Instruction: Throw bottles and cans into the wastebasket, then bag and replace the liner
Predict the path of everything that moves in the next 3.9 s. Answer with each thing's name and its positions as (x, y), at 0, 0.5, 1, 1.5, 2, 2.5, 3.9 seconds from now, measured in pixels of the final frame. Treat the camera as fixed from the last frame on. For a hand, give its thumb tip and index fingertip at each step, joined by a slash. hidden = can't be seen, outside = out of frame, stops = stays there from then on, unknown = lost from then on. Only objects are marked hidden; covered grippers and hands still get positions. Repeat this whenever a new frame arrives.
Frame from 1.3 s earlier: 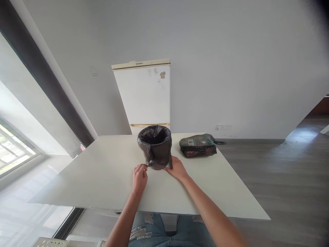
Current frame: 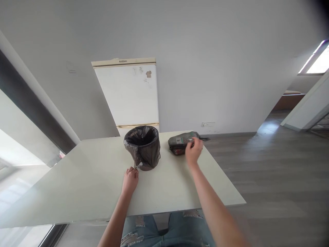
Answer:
tied black bag of bottles and cans: (184, 143) (190, 143) (196, 143) (163, 183) (155, 177) (158, 178) (165, 172)
left hand: (114, 173)/(117, 177) (117, 178)/(125, 176) (122, 176)/(127, 172) (119, 173)/(124, 171) (120, 177)/(123, 172) (111, 171)/(115, 170) (135, 172)/(139, 166)

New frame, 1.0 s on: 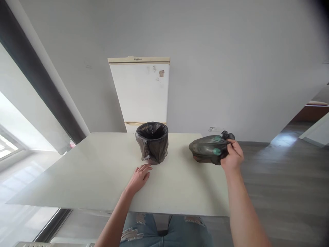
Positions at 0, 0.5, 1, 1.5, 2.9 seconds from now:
tied black bag of bottles and cans: (210, 150) (174, 187) (163, 179) (164, 181) (174, 177)
left hand: (126, 174)/(131, 170) (124, 170)/(129, 169) (124, 175)/(127, 170) (116, 168)/(120, 168) (141, 172)/(146, 167)
right hand: (207, 144)/(206, 143) (178, 159)/(178, 164) (165, 166)/(166, 167) (172, 164)/(170, 159) (157, 167)/(156, 165)

